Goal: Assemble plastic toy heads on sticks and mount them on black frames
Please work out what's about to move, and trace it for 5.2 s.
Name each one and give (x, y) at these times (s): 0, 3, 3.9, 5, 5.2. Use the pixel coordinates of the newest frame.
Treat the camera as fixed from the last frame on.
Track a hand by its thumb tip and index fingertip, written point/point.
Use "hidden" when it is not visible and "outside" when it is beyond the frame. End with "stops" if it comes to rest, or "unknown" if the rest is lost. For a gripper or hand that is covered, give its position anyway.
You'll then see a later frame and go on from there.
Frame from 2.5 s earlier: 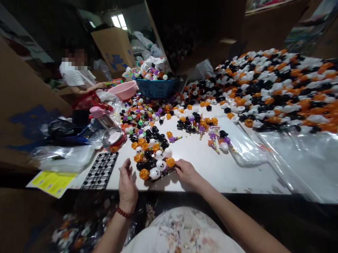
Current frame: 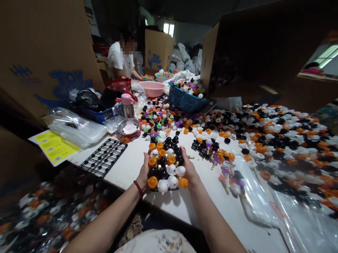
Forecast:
black frame filled with Halloween toy heads: (166, 167) (168, 161) stops
clear plastic bag: hidden (318, 161) (242, 235) (231, 221) (230, 215)
left hand: (145, 151)/(155, 147) (219, 201)/(220, 208) (234, 208)/(222, 211) (223, 198)/(213, 199) (216, 187)/(208, 197)
right hand: (184, 150)/(180, 145) outside outside (234, 222)/(233, 218) (247, 224)/(243, 221)

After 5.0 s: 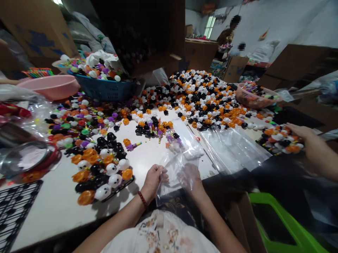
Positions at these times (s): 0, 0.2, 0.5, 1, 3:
clear plastic bag: (178, 176) (177, 172) (183, 174) (188, 176) (176, 170)
left hand: (166, 165)/(162, 171) (157, 161)/(158, 171) (160, 163)/(159, 167) (160, 162)/(159, 165) (133, 163)/(132, 160)
right hand: (182, 174)/(181, 171) (189, 169)/(188, 168) (223, 166)/(222, 166) (234, 171)/(231, 167) (175, 181)/(182, 172)

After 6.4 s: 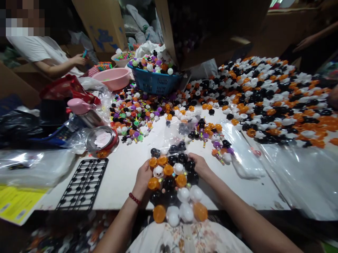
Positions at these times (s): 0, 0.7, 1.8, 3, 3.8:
black frame filled with Halloween toy heads: (173, 186) (174, 186) (175, 183) (174, 180) (173, 178)
right hand: (188, 163)/(188, 164) (190, 167)/(191, 166) (189, 152)/(191, 155) (187, 173)/(185, 169) (187, 169)/(187, 169)

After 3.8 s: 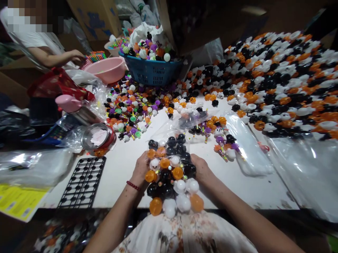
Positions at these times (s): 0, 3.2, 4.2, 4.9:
black frame filled with Halloween toy heads: (171, 177) (173, 185) (172, 175) (174, 173)
clear plastic bag: (174, 137) (174, 149) (172, 139) (174, 155)
left hand: (160, 163)/(158, 157) (154, 180)/(154, 186) (149, 165)/(152, 165) (143, 190)/(145, 197)
right hand: (186, 166)/(187, 167) (192, 179)/(188, 179) (196, 161)/(194, 161) (207, 187)/(201, 190)

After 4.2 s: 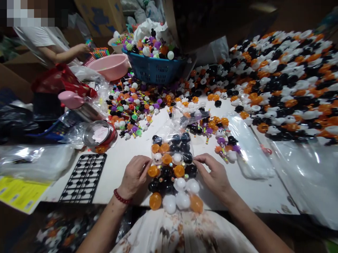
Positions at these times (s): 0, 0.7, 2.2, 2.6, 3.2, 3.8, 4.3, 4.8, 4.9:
black frame filled with Halloween toy heads: (172, 174) (174, 173) (174, 154) (174, 154) (174, 153) (173, 158) (179, 152) (173, 156) (173, 156)
clear plastic bag: (173, 139) (174, 155) (176, 149) (176, 149) (176, 149) (174, 153) (180, 147) (174, 151) (173, 151)
small white paper label: hidden hidden hidden hidden (97, 137) (178, 186) (173, 156) stops
left hand: (150, 164)/(152, 164) (142, 188)/(144, 195) (152, 182)/(148, 162) (97, 141)/(100, 139) (96, 136)/(95, 135) (174, 182)/(175, 181) (171, 154)/(170, 142) (146, 160)/(145, 153) (142, 161)/(145, 157)
right hand: (196, 162)/(194, 161) (207, 189)/(201, 192) unknown

